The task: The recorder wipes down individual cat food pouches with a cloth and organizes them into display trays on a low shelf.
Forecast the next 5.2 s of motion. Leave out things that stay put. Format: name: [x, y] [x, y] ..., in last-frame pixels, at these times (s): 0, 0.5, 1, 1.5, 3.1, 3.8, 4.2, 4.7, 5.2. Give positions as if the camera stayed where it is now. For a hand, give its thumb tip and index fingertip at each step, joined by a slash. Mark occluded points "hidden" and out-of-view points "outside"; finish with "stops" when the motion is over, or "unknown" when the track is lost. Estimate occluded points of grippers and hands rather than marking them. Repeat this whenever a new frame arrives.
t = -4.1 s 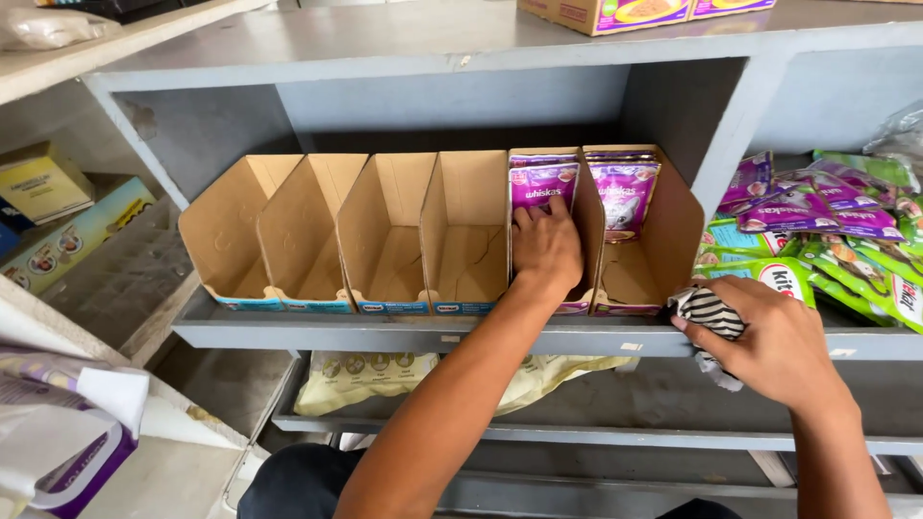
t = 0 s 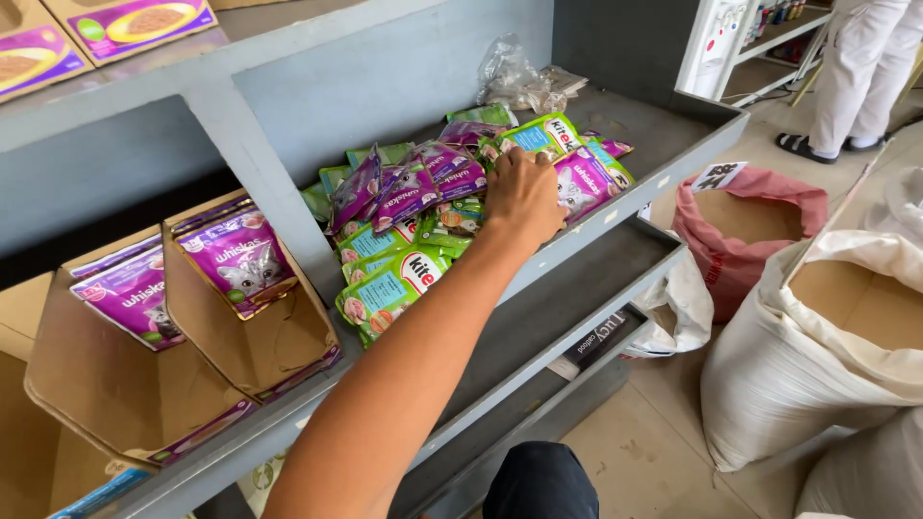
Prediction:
black-and-white striped cloth: hidden hidden hidden outside outside [206, 487] outside outside outside
purple Whiskas pouch: [580, 185] [580, 139] [145, 424] [71, 515] [72, 455] [160, 407] [88, 442] [66, 477] [75, 493]
left hand: [563, 207]/[536, 164] [553, 188]/[541, 170] [131, 494]/[160, 400] outside/[68, 489] outside/[83, 485] [74, 499]/[152, 433] outside/[107, 471] outside/[53, 493] outside/[59, 488]

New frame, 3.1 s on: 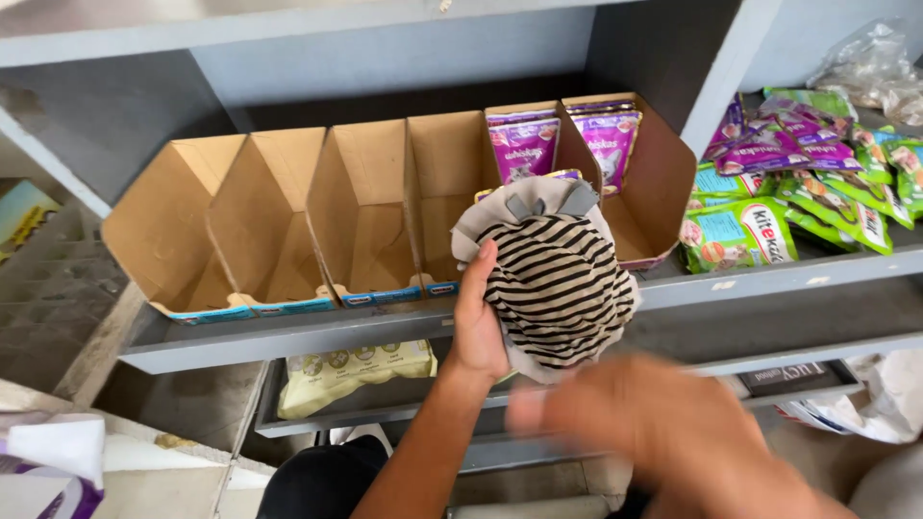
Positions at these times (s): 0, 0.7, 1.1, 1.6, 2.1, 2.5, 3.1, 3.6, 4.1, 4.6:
black-and-white striped cloth: [551, 281] [557, 288] [560, 282] [543, 274] [547, 258] [505, 273] [517, 275] [508, 277] [517, 275] [549, 259]
purple Whiskas pouch: [537, 216] [550, 218] [550, 212] [549, 225] [534, 241] [536, 223] [542, 220] [538, 223] [552, 222] [544, 232]
left hand: [487, 254]/[527, 240] [485, 254]/[525, 237] [495, 251]/[541, 239] [457, 258]/[532, 233] [436, 265]/[527, 234] [441, 261]/[512, 226] [440, 262]/[504, 225] [441, 266]/[514, 228] [451, 260]/[520, 226] [432, 264]/[526, 221]

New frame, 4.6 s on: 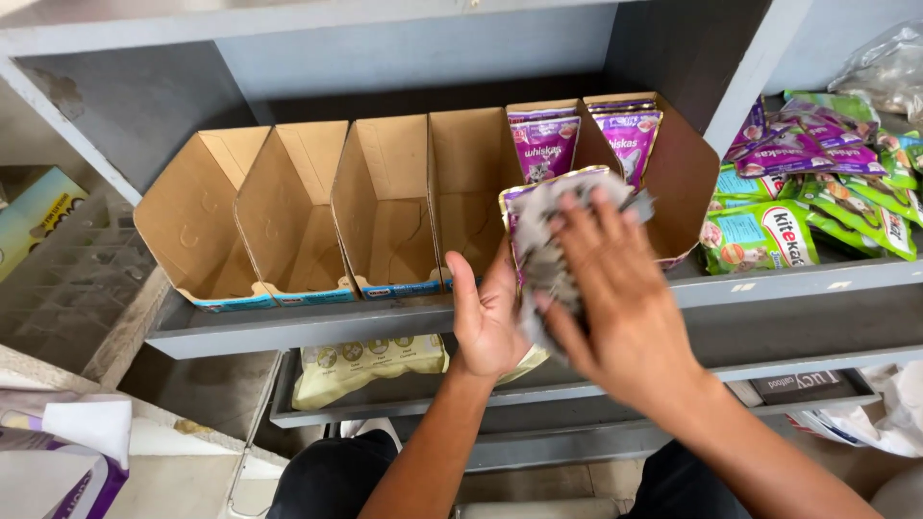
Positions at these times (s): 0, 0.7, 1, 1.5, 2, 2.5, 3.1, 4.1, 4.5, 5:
black-and-white striped cloth: [565, 257] [555, 283] [568, 272] [546, 287] [534, 293] [546, 265] [517, 285] [542, 272] [535, 301] [543, 276]
purple Whiskas pouch: [560, 231] [551, 237] [549, 245] [548, 234] [545, 232] [570, 226] [553, 232] [535, 230] stops
left hand: [448, 259]/[542, 219] [455, 258]/[530, 236] [493, 258]/[537, 234] [498, 264]/[530, 238] [496, 257]/[529, 231] [478, 255]/[546, 220] [459, 252]/[544, 226] [436, 245]/[520, 211] [446, 248]/[524, 226] [464, 244]/[530, 214]
right hand: [541, 300]/[558, 224] [535, 321]/[542, 245] [542, 314]/[556, 234] [542, 324]/[538, 245] [529, 332]/[530, 251] [538, 317]/[545, 231] [522, 334]/[504, 256] [528, 323]/[528, 243] [531, 336]/[528, 251] [536, 326]/[541, 246]

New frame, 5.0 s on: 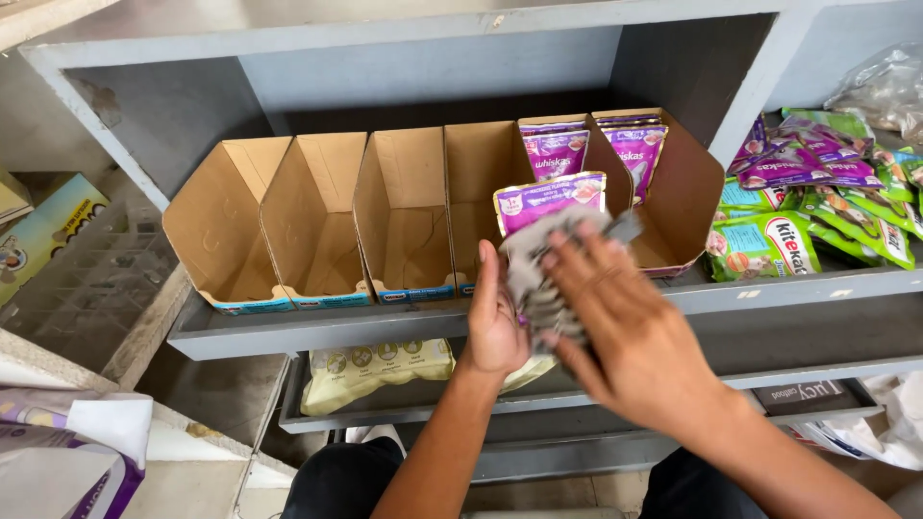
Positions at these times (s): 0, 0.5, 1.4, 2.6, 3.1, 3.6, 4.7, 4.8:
black-and-white striped cloth: [560, 281] [583, 274] [577, 275] [539, 285] [571, 277] [550, 280] [535, 317] [557, 283]
purple Whiskas pouch: [554, 235] [563, 248] [564, 247] [566, 238] [555, 245] [547, 244] [531, 243] [535, 241]
left hand: [481, 251]/[545, 223] [478, 250]/[557, 230] [473, 253]/[562, 232] [477, 259]/[550, 234] [464, 255]/[550, 231] [461, 256]/[550, 236] [478, 252]/[545, 214] [489, 254]/[531, 223]
right hand: [551, 330]/[558, 252] [566, 321]/[569, 250] [564, 328]/[565, 254] [545, 336]/[538, 254] [560, 326]/[560, 249] [548, 340]/[538, 261] [546, 369]/[529, 293] [554, 345]/[545, 271]

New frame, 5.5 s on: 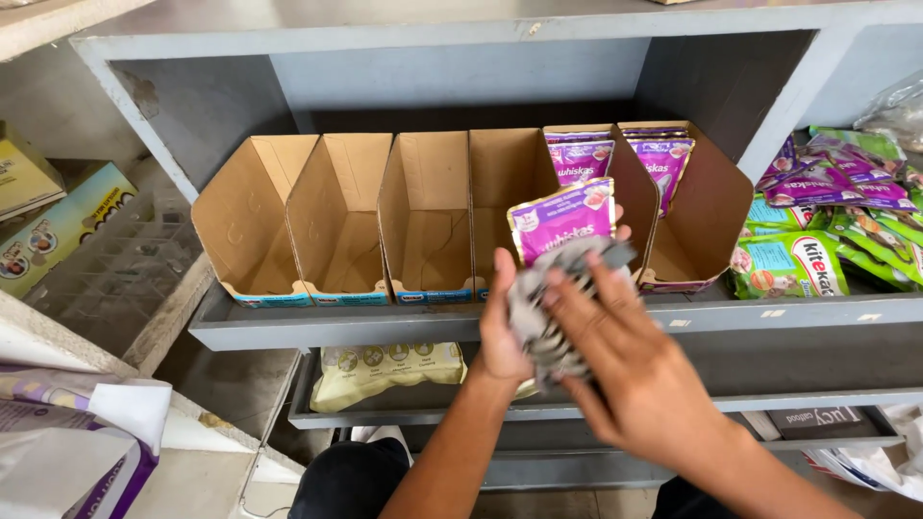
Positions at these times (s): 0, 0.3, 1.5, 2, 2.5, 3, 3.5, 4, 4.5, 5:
black-and-white striped cloth: [560, 310] [558, 292] [562, 303] [579, 281] [545, 318] [560, 303] [568, 306] [560, 328] [573, 329] [544, 309]
purple Whiskas pouch: [567, 245] [555, 238] [568, 247] [558, 249] [547, 242] [534, 237] [518, 239] [535, 243] [537, 242] [556, 230]
left hand: [496, 257]/[575, 237] [481, 242]/[572, 217] [479, 261]/[567, 237] [487, 259]/[552, 229] [505, 241]/[579, 211] [484, 235]/[554, 194] [467, 238]/[527, 186] [483, 238]/[549, 190] [480, 233]/[558, 190] [463, 226]/[548, 219]
right hand: [562, 369]/[558, 290] [559, 352]/[554, 275] [563, 361]/[561, 282] [567, 340]/[567, 266] [558, 376]/[539, 303] [558, 364]/[552, 293] [556, 371]/[553, 300] [567, 385]/[554, 313] [573, 381]/[563, 310] [579, 354]/[560, 287]

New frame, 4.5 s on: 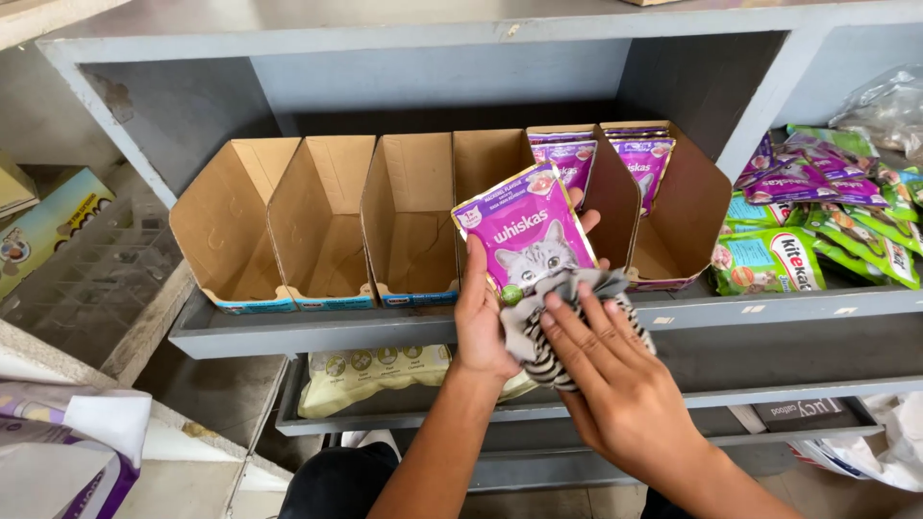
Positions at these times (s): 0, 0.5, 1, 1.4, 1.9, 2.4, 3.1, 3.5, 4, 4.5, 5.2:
black-and-white striped cloth: [565, 329] [537, 309] [573, 256] [548, 257] [562, 229] [566, 241] [643, 277] [556, 267] [571, 249] [577, 244] [553, 289]
purple Whiskas pouch: [529, 242] [547, 230] [565, 232] [577, 211] hidden hidden [575, 240] [567, 222] [564, 232] [565, 235] [560, 222]
left hand: [472, 234]/[549, 190] [454, 227]/[540, 220] [457, 248]/[555, 213] [465, 226]/[553, 197] [471, 229]/[556, 194] [475, 234]/[567, 215] [541, 232]/[571, 221] [505, 234]/[558, 221] [475, 245]/[561, 210] [476, 245]/[570, 217] [470, 241]/[547, 226]
right hand: [566, 380]/[556, 310] [572, 353]/[552, 287] [549, 300]/[561, 226] [543, 308]/[541, 227] [550, 275]/[557, 200] [531, 289]/[570, 178] [626, 271]/[632, 254] [547, 317]/[548, 249] [544, 290]/[554, 214] [552, 281]/[567, 202] [539, 326]/[547, 242]

